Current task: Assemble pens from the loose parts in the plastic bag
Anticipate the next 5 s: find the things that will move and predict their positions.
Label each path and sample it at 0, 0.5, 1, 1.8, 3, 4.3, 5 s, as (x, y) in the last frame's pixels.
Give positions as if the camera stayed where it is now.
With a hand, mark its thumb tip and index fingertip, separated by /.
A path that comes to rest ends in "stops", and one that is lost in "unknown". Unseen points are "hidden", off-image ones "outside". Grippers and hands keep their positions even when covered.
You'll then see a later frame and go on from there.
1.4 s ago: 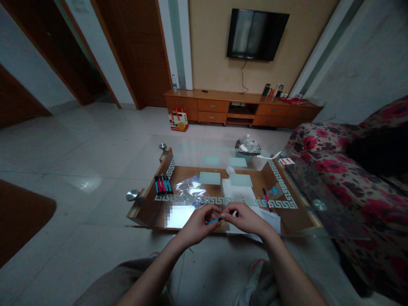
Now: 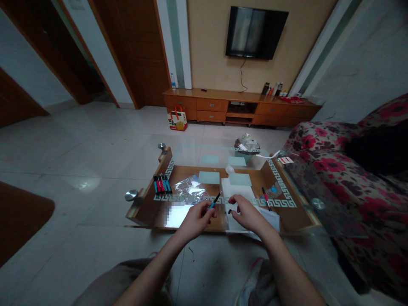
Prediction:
blue and black pen: (213, 204) (212, 205) (212, 207) (212, 206) (215, 207) (214, 210) (209, 216)
black pen grip sleeve: (229, 212) (231, 208) (230, 195) (228, 199) (223, 204) (220, 207) hidden
left hand: (215, 210)/(215, 210) (214, 210)/(214, 211) (213, 212)/(214, 212) (212, 211)/(216, 211) (213, 211)/(219, 205) (214, 214)/(221, 204) (213, 218)/(215, 220)
right hand: (235, 212)/(230, 204) (234, 205)/(234, 206) (236, 193)/(235, 195) (234, 196)/(233, 198) (229, 202)/(228, 204) (227, 200)/(225, 207) (228, 219)/(222, 218)

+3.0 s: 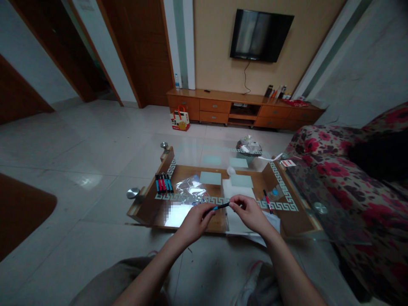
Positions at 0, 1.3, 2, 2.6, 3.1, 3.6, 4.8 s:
blue and black pen: (217, 207) (216, 211) (211, 216) (211, 217) (213, 215) (212, 215) (214, 212)
left hand: (215, 212)/(221, 206) (215, 215)/(223, 205) (214, 219)/(216, 220) (214, 219)/(214, 221) (216, 217)/(221, 213) stops
right hand: (231, 203)/(230, 205) (229, 201)/(227, 208) (229, 220)/(223, 219) (229, 225)/(223, 220) (230, 213)/(225, 213) (230, 209)/(226, 208) (223, 211)/(220, 210)

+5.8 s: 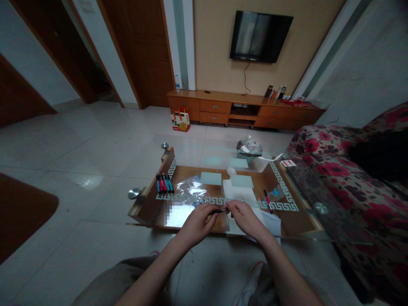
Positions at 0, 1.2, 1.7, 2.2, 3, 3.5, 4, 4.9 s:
blue and black pen: (218, 212) (219, 211) (222, 206) (221, 200) (228, 207) (227, 208) (280, 190) (268, 197)
black pen grip sleeve: hidden hidden (229, 203) (226, 195) (234, 194) (233, 195) (278, 184) hidden
left hand: (217, 215)/(223, 211) (219, 216)/(224, 215) (216, 212)/(222, 208) (215, 209)/(217, 211) (222, 228)/(228, 207) (221, 226)/(227, 211) (208, 214)/(212, 200) (159, 188)/(154, 184)
right hand: (228, 203)/(225, 213) (224, 208)/(225, 217) (235, 198)/(235, 209) (232, 197)/(229, 202) (232, 198)/(233, 203) (229, 200)/(231, 205) (277, 192)/(275, 188) (269, 198)/(269, 197)

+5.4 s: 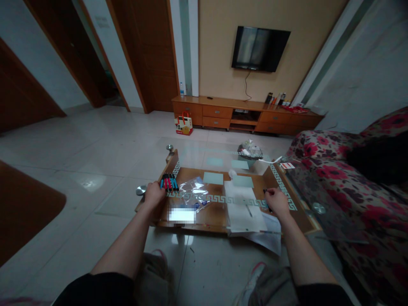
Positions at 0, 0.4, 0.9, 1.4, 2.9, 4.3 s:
blue and black pen: (162, 183) (158, 182) (193, 183) (216, 199) (213, 206) (213, 205)
black pen grip sleeve: hidden (158, 177) (197, 172) (225, 198) (219, 206) (219, 206)
left hand: (161, 189)/(160, 187) (161, 190)/(160, 189) (191, 186)/(191, 185) (209, 202)/(214, 200) (214, 209)/(214, 207) (213, 208)/(212, 207)
right hand: (267, 193)/(267, 192) (261, 191)/(260, 189) (242, 192)/(239, 190) (232, 195)/(229, 200) (223, 202)/(222, 213) (220, 212)/(221, 203)

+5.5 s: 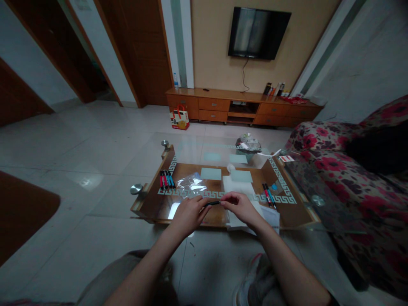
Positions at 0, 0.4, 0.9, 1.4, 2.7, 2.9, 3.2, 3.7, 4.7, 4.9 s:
blue and black pen: (210, 204) (211, 203) (207, 200) (204, 198) (203, 198) (209, 200) (215, 204) stops
black pen grip sleeve: (216, 203) (215, 202) (211, 198) (208, 196) (207, 195) (215, 200) (219, 204) hidden hidden (219, 200)
left hand: (210, 207)/(212, 202) (209, 207)/(213, 204) (207, 205)/(208, 204) (205, 202)/(206, 200) (202, 203)/(204, 199) (205, 205)/(209, 202) (213, 209)/(216, 204) (213, 208)/(215, 204) (212, 206)/(214, 203) (210, 205)/(213, 202)
right hand: (222, 203)/(222, 202) (222, 201)/(222, 198) (232, 191)/(232, 190) (224, 197)/(220, 192) (216, 197)/(213, 192) (222, 190)/(220, 193) (219, 194)/(219, 211) (217, 198)/(219, 212) (219, 202)/(220, 211) (220, 201)/(219, 202)

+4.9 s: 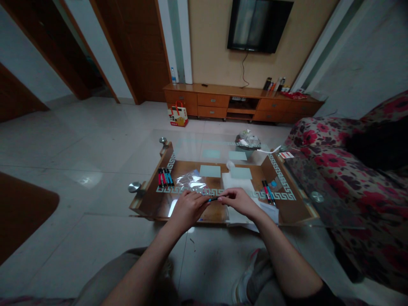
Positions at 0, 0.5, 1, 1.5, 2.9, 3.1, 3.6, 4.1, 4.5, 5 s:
blue and black pen: (211, 200) (206, 195) (199, 190) (196, 186) (214, 203) (213, 203) (212, 202) stops
black pen grip sleeve: (217, 198) (224, 188) (219, 191) (217, 192) stops
left hand: (209, 203)/(212, 200) (204, 201)/(209, 194) (200, 195)/(201, 191) (197, 190)/(198, 187) (210, 205)/(214, 203) (210, 206)/(214, 205) (210, 205)/(213, 203) stops
right hand: (219, 199)/(218, 200) (226, 185)/(224, 184) (219, 195)/(216, 192) (218, 196)/(214, 192) (218, 198)/(217, 214) (217, 200)/(217, 213) (215, 203)/(214, 202) (218, 199)/(219, 201) (219, 199)/(219, 199) (220, 195)/(221, 202)

